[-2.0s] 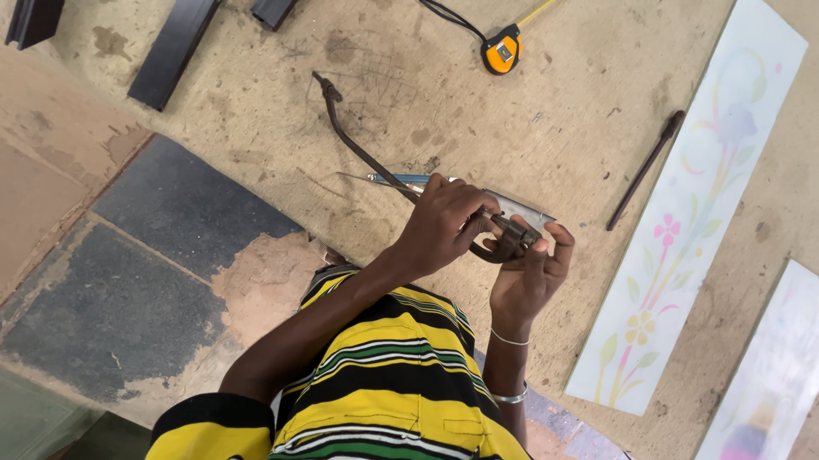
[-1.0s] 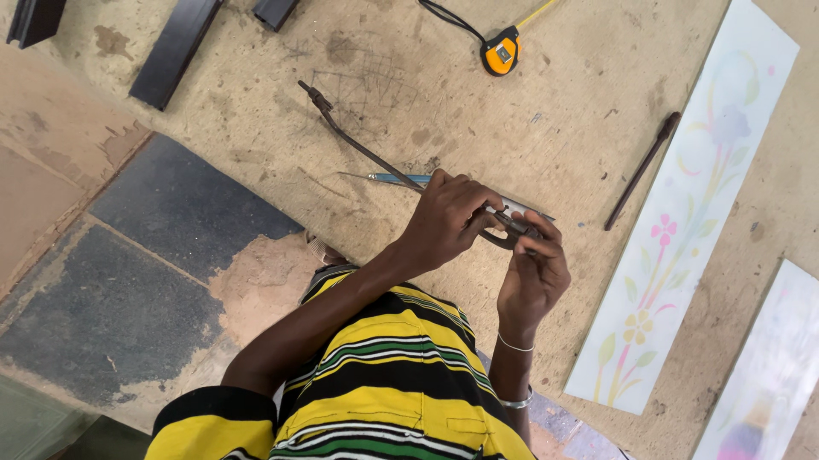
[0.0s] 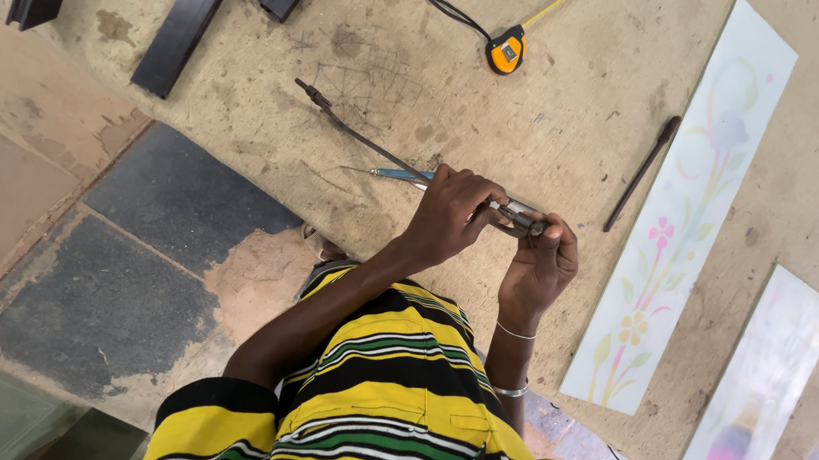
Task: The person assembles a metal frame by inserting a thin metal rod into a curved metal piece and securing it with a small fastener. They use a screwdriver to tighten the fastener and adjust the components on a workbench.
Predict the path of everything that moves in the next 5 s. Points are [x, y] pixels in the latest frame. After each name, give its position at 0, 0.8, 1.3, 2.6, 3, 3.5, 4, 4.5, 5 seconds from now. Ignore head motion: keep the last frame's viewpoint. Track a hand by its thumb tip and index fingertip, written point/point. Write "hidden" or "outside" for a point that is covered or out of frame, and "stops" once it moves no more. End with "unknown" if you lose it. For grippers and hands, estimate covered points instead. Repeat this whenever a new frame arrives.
thin hacksaw blade: [412, 179] [437, 176] [410, 158] [414, 153] [415, 155] [416, 156] [417, 152] [435, 155] [425, 156]
left hand: [495, 214]/[500, 202] [507, 239]/[512, 221] [531, 249]/[528, 233] [522, 223]/[507, 214] [522, 224]/[509, 214] [526, 225]/[508, 215] [527, 225]/[504, 201] [518, 243]/[516, 221] [524, 238]/[516, 221]
right hand: [554, 234]/[550, 219] [518, 241]/[534, 211] [519, 236]/[527, 208] [515, 234]/[528, 212] [517, 235]/[532, 210] [518, 235]/[530, 211] [520, 237]/[531, 210] [526, 238]/[539, 212] [522, 237]/[538, 212]

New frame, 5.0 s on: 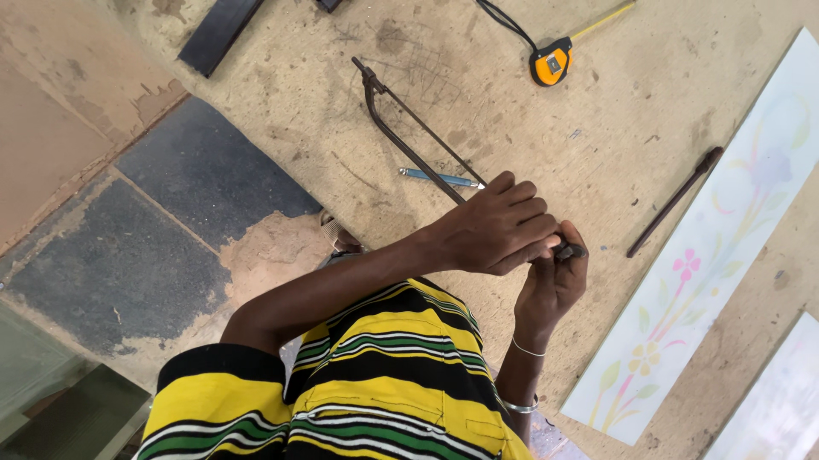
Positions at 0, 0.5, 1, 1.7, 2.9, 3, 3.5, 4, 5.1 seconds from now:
dark metal hacksaw frame: [439, 181] [437, 181] [436, 181] [431, 184] [419, 180] [419, 182] [418, 180] [410, 168] [415, 179]
thin hacksaw blade: [458, 158] [458, 161] [454, 156] [446, 164] [420, 178] [420, 180] [415, 186] [400, 184] [382, 199]
left hand: [550, 249]/[543, 232] [549, 254]/[541, 235] [539, 244]/[537, 226] [514, 229]/[528, 223] [479, 251]/[491, 255] [481, 252]/[487, 257] [478, 257]/[480, 261] [473, 266]/[466, 266] [448, 275]/[443, 277]
right hand: [545, 248]/[563, 225] [544, 248]/[561, 225] [542, 249]/[561, 224] [534, 254]/[548, 238] [506, 281]/[519, 275] [501, 283]/[515, 278] [491, 283]/[505, 280] [476, 289]/[484, 285] [466, 299]/[465, 265]

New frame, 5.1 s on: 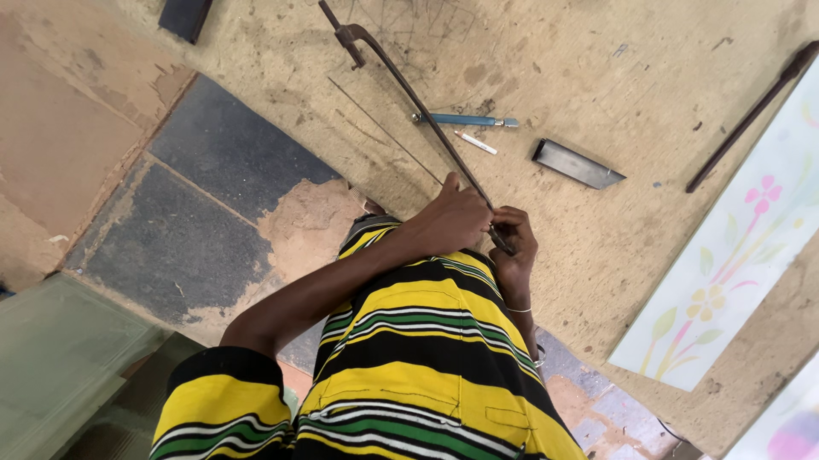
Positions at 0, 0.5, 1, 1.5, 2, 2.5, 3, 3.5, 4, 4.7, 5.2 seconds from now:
dark metal hacksaw frame: [433, 125] [431, 115] [424, 150] [432, 132] [436, 98] [445, 34] [450, 22] [439, 61] [439, 71] [430, 67] [430, 72]
thin hacksaw blade: [403, 148] [273, 134] [328, 136] [406, 149] [360, 123] [345, 65] [336, 75] stops
left hand: [474, 231]/[469, 234] [398, 95]/[396, 95] [397, 135]/[400, 123] [474, 188]/[476, 177] [440, 118]/[434, 109] [446, 19]/outside [466, 85]/[460, 49] [478, 181]/[497, 127] [459, 180]/[476, 129] [457, 174]/[469, 133] [460, 175]/[468, 135]
right hand: [496, 255]/[493, 220] [491, 249]/[484, 219] [511, 255]/[505, 226] [520, 247]/[511, 222] [492, 200]/[491, 169] [465, 154]/[474, 119] [456, 151]/[467, 121] [470, 167]/[488, 153] [453, 179]/[474, 174] [453, 185]/[472, 178] [456, 188]/[469, 175]

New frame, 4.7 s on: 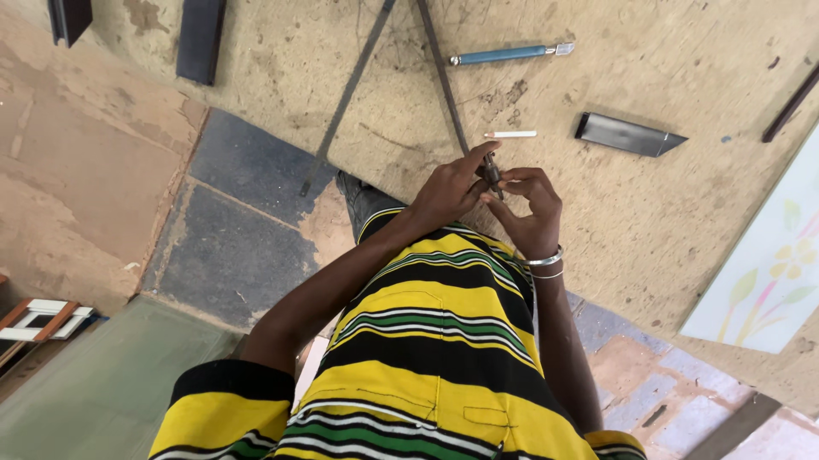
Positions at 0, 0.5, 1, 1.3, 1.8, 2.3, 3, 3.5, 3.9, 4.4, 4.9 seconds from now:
right hand: [485, 197]/[505, 187] [489, 198]/[502, 180] [491, 190]/[504, 180] [485, 193]/[501, 180] [486, 197]/[504, 184] [502, 192]/[502, 188] [478, 205]/[493, 183] [509, 190]/[500, 187] [468, 233]/[467, 213] [493, 233]/[483, 205] [484, 212]/[503, 192]

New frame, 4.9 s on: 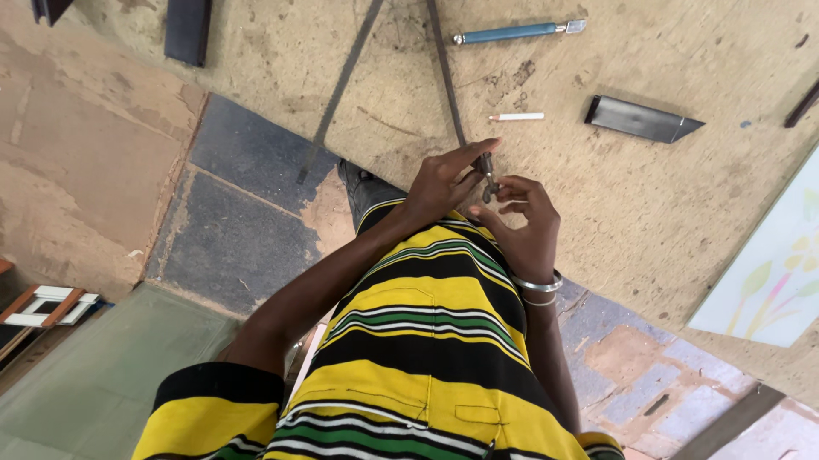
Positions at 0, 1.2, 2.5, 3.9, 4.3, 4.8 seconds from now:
dark metal hacksaw frame: [447, 70] [444, 74] [444, 69] [444, 72] [447, 69] [443, 47]
right hand: [481, 208]/[500, 187] [481, 203]/[493, 180] [490, 206]/[483, 200] [499, 194]/[503, 180] [497, 188]/[497, 170] [417, 151]/[406, 125]

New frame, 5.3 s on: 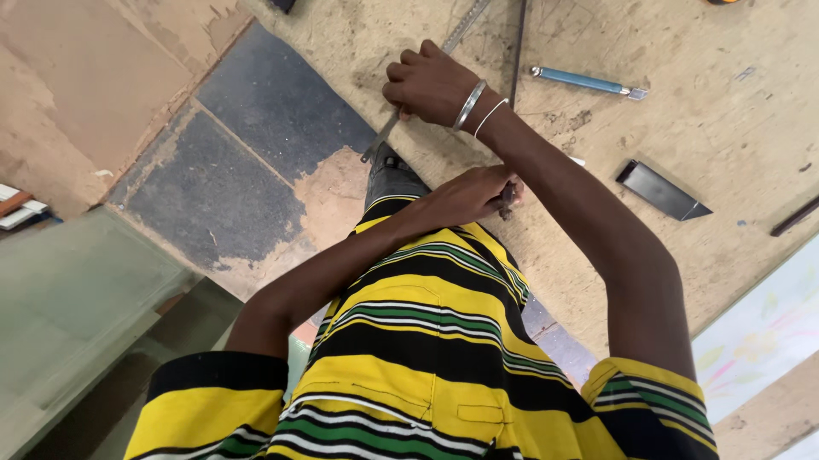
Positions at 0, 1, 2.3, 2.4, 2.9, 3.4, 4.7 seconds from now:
thin hacksaw blade: [429, 66] hidden [535, 180] [532, 180] [530, 177] [531, 176] [541, 159]
left hand: [509, 201]/[513, 187] [484, 193]/[517, 143] [505, 217]/[516, 134] [503, 217]/[513, 139] [500, 211]/[508, 146] [502, 206]/[507, 146] [487, 192]/[492, 131]
right hand: [403, 114]/[400, 100] [604, 166]/[603, 143] [510, 167]/[506, 165] [509, 167]/[505, 165] [507, 166]/[503, 162] [507, 167]/[504, 160] [498, 150]/[494, 157]

